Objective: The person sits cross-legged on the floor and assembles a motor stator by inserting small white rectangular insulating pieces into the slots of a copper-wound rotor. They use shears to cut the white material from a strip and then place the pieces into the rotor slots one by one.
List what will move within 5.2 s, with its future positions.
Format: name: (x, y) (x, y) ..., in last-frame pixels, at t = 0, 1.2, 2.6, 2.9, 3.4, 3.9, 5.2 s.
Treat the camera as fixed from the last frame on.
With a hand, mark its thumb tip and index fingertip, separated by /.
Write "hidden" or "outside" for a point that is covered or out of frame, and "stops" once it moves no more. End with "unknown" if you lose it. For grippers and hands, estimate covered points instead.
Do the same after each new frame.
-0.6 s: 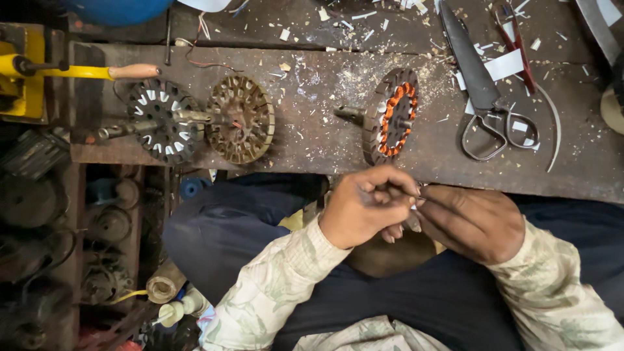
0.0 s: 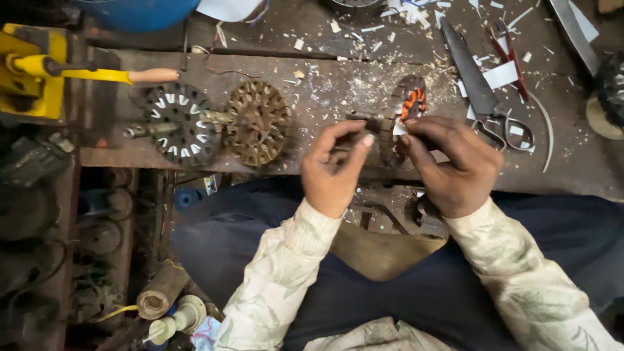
copper-wound stator with shaft: (408, 117) (405, 117) (406, 119) (407, 117) (430, 117) (428, 115) (410, 129)
left hand: (367, 141)/(360, 124) (385, 147)/(381, 124) (386, 151)/(381, 125) (390, 135)/(391, 118) (428, 135)/(428, 122) (418, 129)/(416, 118) (382, 112)/(380, 109)
right hand: (408, 138)/(416, 123) (403, 142)/(416, 120) (403, 146)/(408, 135) (398, 153)/(421, 131) (440, 152)/(461, 134) (423, 152)/(451, 120) (397, 206)/(431, 179)

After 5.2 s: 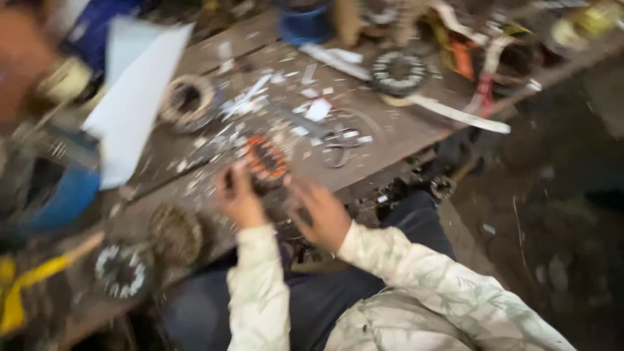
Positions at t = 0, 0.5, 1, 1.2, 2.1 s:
copper-wound stator with shaft: (265, 161) (231, 142) hidden hidden hidden
right hand: (293, 213)/(289, 181) (384, 229)/(377, 214) (452, 217)/(450, 212) (483, 231)/(480, 224) outside

